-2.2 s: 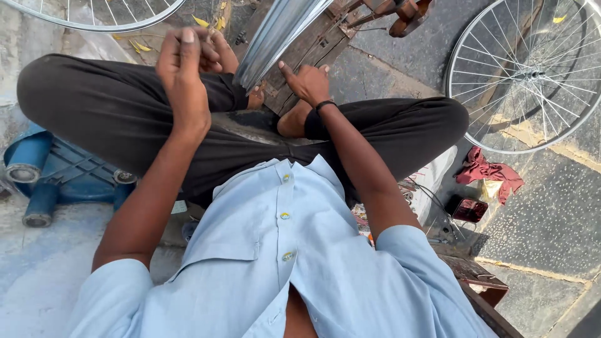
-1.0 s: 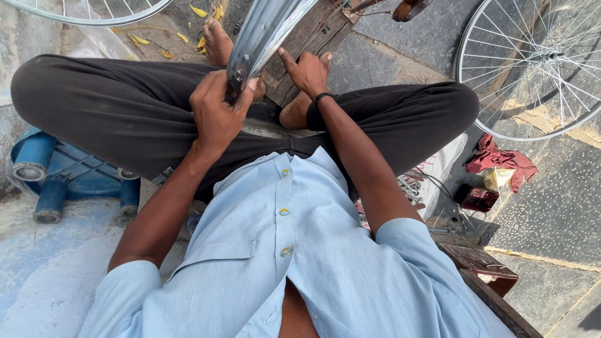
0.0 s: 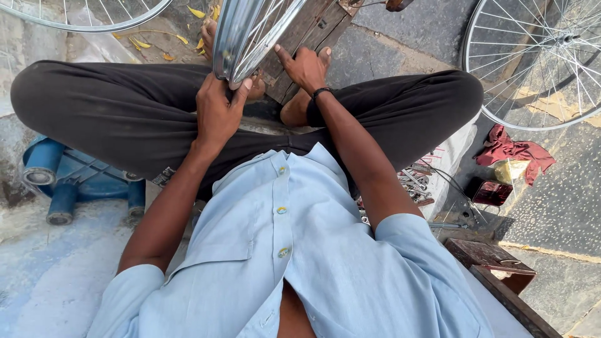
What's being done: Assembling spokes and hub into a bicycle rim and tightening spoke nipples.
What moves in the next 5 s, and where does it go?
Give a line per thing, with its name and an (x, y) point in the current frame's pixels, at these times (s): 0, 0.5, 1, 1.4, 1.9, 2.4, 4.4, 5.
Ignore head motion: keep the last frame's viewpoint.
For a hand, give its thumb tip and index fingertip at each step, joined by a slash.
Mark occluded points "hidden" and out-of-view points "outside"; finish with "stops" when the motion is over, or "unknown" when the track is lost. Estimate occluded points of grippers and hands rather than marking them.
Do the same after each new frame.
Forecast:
silver spoked bicycle wheel: (255, 30) (261, 17) outside outside outside (271, 38) hidden (254, 42)
small round metal spoke wrench: hidden (267, 67) (275, 35) outside outside hidden hidden hidden
left hand: (247, 81)/(238, 75) (239, 86)/(208, 41) (260, 36)/outside (274, 14)/outside outside (163, 33)/(189, 29) unknown
right hand: (275, 45)/(296, 68) (274, 80)/(276, 61) (266, 18)/outside outside outside (283, 55)/(302, 75) (283, 50)/(303, 70) (291, 52)/(308, 61)

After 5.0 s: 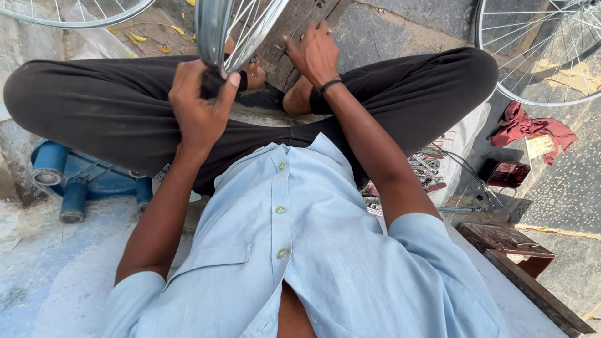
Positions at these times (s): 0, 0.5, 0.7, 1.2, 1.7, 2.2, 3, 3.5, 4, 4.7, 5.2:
silver spoked bicycle wheel: (237, 26) outside outside outside (266, 36) (251, 28) (251, 39) (249, 37) (243, 33) outside outside
small round metal spoke wrench: hidden hidden hidden outside (274, 24) (286, 43) (286, 44) (286, 42) (287, 48) hidden hidden
left hand: (235, 75)/(225, 65) (240, 39)/outside (235, 25)/outside (223, 14)/outside outside (152, 33)/(177, 31) (254, 87)/(237, 72) (253, 82)/(244, 76) (233, 89)/(214, 69) (241, 3)/outside outside
right hand: (285, 36)/(305, 44) (249, 18)/outside (243, 4)/outside outside outside (281, 51)/(284, 41) (282, 54)/(285, 43) (281, 51)/(284, 42) (282, 58)/(287, 50) outside outside

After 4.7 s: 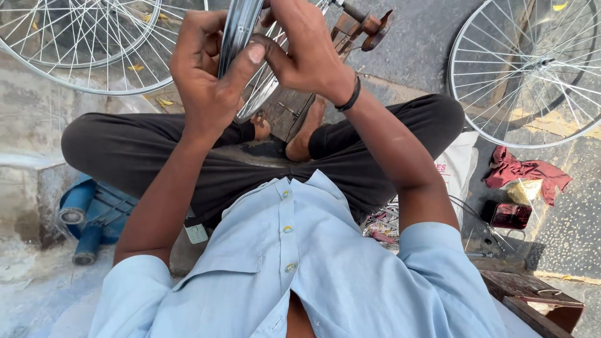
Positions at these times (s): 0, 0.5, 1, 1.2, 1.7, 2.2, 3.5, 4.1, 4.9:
silver spoked bicycle wheel: (258, 42) (277, 30) (262, 52) (271, 61) (264, 86) (263, 91) hidden (258, 84) (278, 35)
small round metal spoke wrench: hidden hidden hidden (316, 58) (291, 92) (291, 92) hidden (291, 94) hidden
left hand: (259, 46)/(240, 15) (276, 33)/outside (283, 38)/(283, 55) (205, 79)/(231, 78) (223, 98)/(230, 97) (266, 121)/(252, 105) unknown
right hand: (262, 39)/(260, 3) (269, 26)/(276, 3) unknown

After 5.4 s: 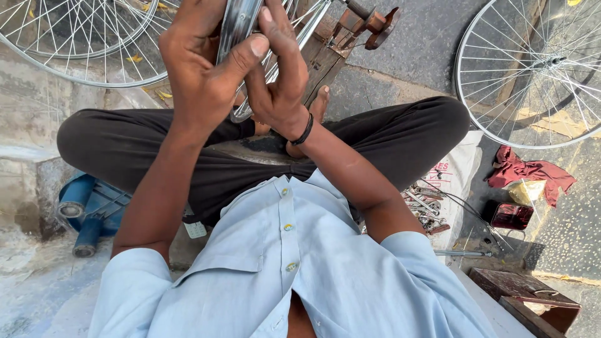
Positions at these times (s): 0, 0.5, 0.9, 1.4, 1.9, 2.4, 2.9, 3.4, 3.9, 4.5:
silver spoked bicycle wheel: (268, 39) (267, 54) (237, 71) (160, 11) outside (215, 42) (248, 79) (246, 79) (252, 37) outside
small round metal spoke wrench: hidden hidden (291, 89) (282, 82) (279, 79) (285, 85) (282, 85) (281, 89) hidden hidden
left hand: (261, 42)/(252, 1) (255, 39)/(267, 39) (171, 86)/(181, 71) (125, 213)/(166, 121) (183, 163)/(172, 58) (225, 144)/(179, 50) (255, 107)/(242, 94) (247, 110)/(239, 112) (242, 81)/(209, 37) (264, 21)/outside
right hand: (254, 40)/(265, 8) (341, 25)/(341, 34) (287, 94)/(290, 84) (280, 87)/(282, 78) (278, 88)/(281, 79) (281, 91)/(285, 84) (278, 94)/(282, 85) (277, 97)/(281, 88) (246, 68)/(238, 38) (254, 20)/outside

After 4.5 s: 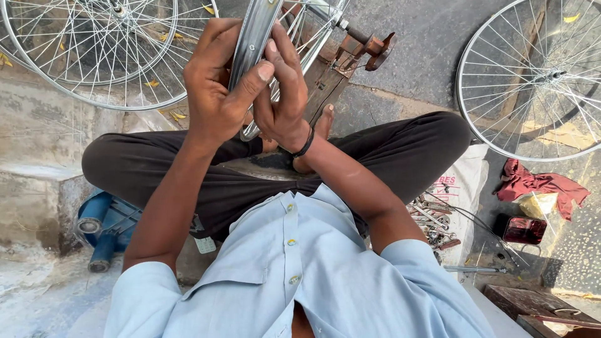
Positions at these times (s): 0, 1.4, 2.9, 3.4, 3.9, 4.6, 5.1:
silver spoked bicycle wheel: (277, 47) (269, 101) hidden (270, 97) (276, 63) (288, 44) (297, 65)
small round metal spoke wrench: hidden hidden hidden hidden (274, 94) (274, 54) hidden
left hand: (269, 71)/(261, 33) (253, 131)/(249, 126) unknown
right hand: (261, 67)/(272, 47) (296, 103)/(317, 118) (300, 104)/(317, 118) (297, 102)/(316, 116) (276, 105)/(278, 79) (265, 55)/(276, 40) unknown

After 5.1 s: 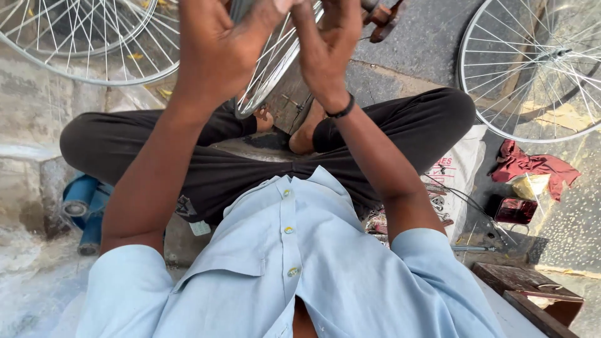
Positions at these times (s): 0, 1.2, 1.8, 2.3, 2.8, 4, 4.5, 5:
silver spoked bicycle wheel: (274, 52) (250, 78) (254, 78) (258, 74) hidden (259, 48) (272, 27) (286, 61)
left hand: (266, 23)/outside (254, 116)/(247, 104) (261, 113)/(253, 102) (219, 72)/(210, 64) unknown

